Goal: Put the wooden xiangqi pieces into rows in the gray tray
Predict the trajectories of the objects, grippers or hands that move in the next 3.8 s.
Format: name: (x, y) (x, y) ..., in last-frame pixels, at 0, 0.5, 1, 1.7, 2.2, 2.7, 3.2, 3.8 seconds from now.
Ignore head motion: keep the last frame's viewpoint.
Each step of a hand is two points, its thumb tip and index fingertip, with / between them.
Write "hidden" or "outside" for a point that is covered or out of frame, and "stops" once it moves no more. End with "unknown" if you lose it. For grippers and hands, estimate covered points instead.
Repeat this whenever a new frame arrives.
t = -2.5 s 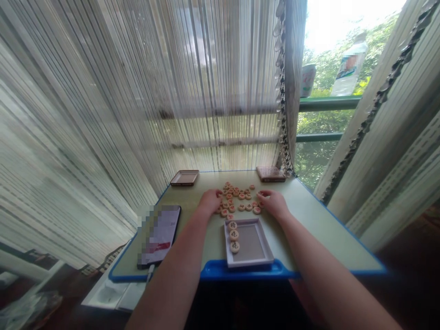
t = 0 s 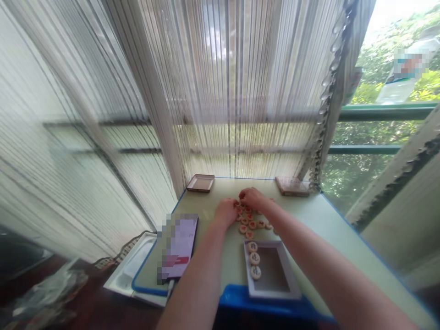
left hand: (234, 206)/(238, 205) (231, 201)/(234, 197) (230, 224)/(228, 215) (241, 246)/(242, 235) (238, 238)/(241, 230) (246, 239)/(248, 231) (252, 212)/(257, 206) (256, 209)/(256, 199)
right hand: (242, 201)/(239, 199) (244, 200)/(242, 196) (259, 218)/(257, 215) (277, 240)/(275, 234) (278, 246)/(276, 237) (268, 239)/(266, 229) (259, 213)/(257, 206) (259, 212)/(260, 207)

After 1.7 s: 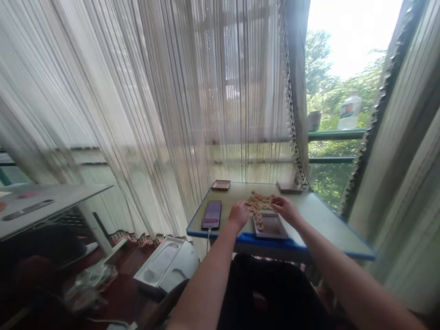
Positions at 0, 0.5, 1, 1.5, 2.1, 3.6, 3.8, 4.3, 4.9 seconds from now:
left hand: (250, 208)/(250, 204) (248, 206)/(250, 203) (253, 204)/(254, 201) (258, 195)/(261, 191) (260, 192)/(260, 187) (250, 200)/(251, 201) (251, 202)/(253, 201) (254, 199)/(256, 197) (256, 197)/(257, 195)
right hand: (272, 204)/(271, 202) (272, 207)/(272, 205) (266, 204)/(266, 201) (262, 195)/(261, 192) (262, 193)/(263, 192) (265, 204)/(265, 205) (267, 203)/(266, 202) (266, 203)/(264, 200) (265, 198)/(263, 196)

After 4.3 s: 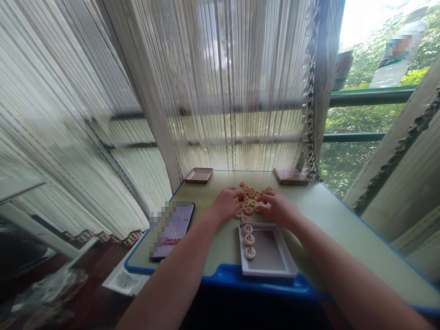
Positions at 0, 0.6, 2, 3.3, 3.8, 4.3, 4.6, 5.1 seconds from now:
round wooden xiangqi piece with black character: hidden hidden hidden hidden hidden (264, 200) (262, 202) (273, 207)
left hand: (242, 201)/(245, 198) (245, 200)/(245, 195) (248, 255)/(252, 250) (242, 216)/(244, 214) (259, 199)/(261, 197) (262, 207)/(266, 201) (262, 205)/(264, 200) (264, 213)/(261, 192)
right hand: (259, 207)/(257, 202) (258, 201)/(254, 198) (255, 257)/(252, 250) (268, 216)/(266, 211) (263, 210)/(264, 207) (265, 205)/(263, 200) (265, 205)/(264, 199) (273, 213)/(273, 208)

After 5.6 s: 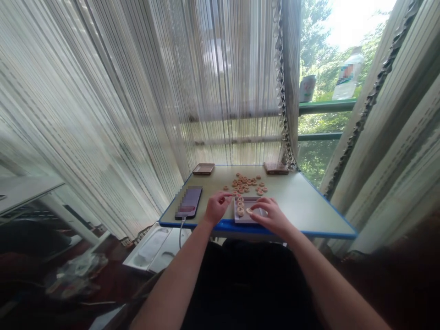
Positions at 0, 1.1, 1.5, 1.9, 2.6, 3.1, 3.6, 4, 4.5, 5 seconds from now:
round wooden xiangqi piece with black character: (248, 211) (249, 214) (248, 215) (248, 216) (244, 217) (242, 217) stops
left hand: (232, 198)/(233, 196) (234, 200)/(235, 201) (232, 199)/(234, 202) (233, 200)/(234, 203) (235, 203)/(237, 202) (236, 203)/(237, 202) (236, 203)/(237, 202) (234, 201)/(236, 201) (230, 176)/(233, 174) (232, 181)/(235, 180)
right hand: (250, 214)/(251, 211) (250, 217)/(250, 215) (249, 217)/(249, 215) (252, 215)/(250, 215) (247, 217)/(248, 219) (246, 220)/(245, 219) (247, 220)/(245, 219) (248, 218)/(247, 217) (247, 183)/(245, 182) (244, 184)/(244, 185)

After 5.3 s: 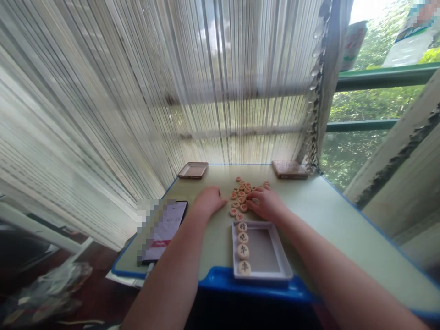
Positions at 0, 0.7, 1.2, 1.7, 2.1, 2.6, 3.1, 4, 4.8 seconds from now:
left hand: (226, 200)/(221, 197) (229, 201)/(228, 198) (248, 201)/(245, 194) (227, 192)/(223, 190) (228, 193)/(223, 188) (252, 199)/(254, 200) (240, 191)/(243, 187) (227, 190)/(234, 183) (228, 192)/(236, 187)
right hand: (247, 201)/(246, 200) (249, 198)/(248, 196) (247, 194)/(245, 193) (274, 185)/(272, 184) (276, 192)/(271, 188) (266, 189)/(261, 187) (270, 188)/(264, 185) (276, 191)/(269, 188) (268, 192)/(262, 191)

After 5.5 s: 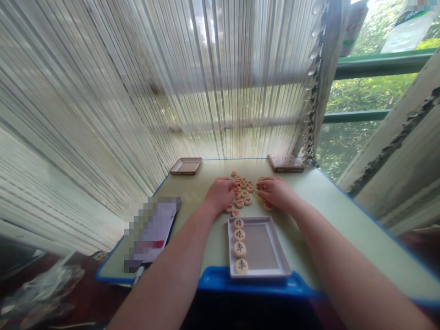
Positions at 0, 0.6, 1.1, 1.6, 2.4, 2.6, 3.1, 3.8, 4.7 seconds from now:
left hand: (233, 189)/(239, 189) (232, 188)/(238, 189) (223, 187)/(230, 183) (224, 188)/(229, 184) (230, 186)/(230, 187) (235, 188)/(232, 187) (236, 189)/(231, 190) (243, 216)/(245, 211) (225, 190)/(227, 186)
right hand: (257, 190)/(256, 187) (262, 187)/(257, 187) (256, 192)/(254, 190) (254, 195)/(254, 194) (248, 205)/(249, 203) (248, 205)/(248, 201) (250, 208)/(250, 204) (251, 225)/(244, 215) (265, 205)/(259, 195)

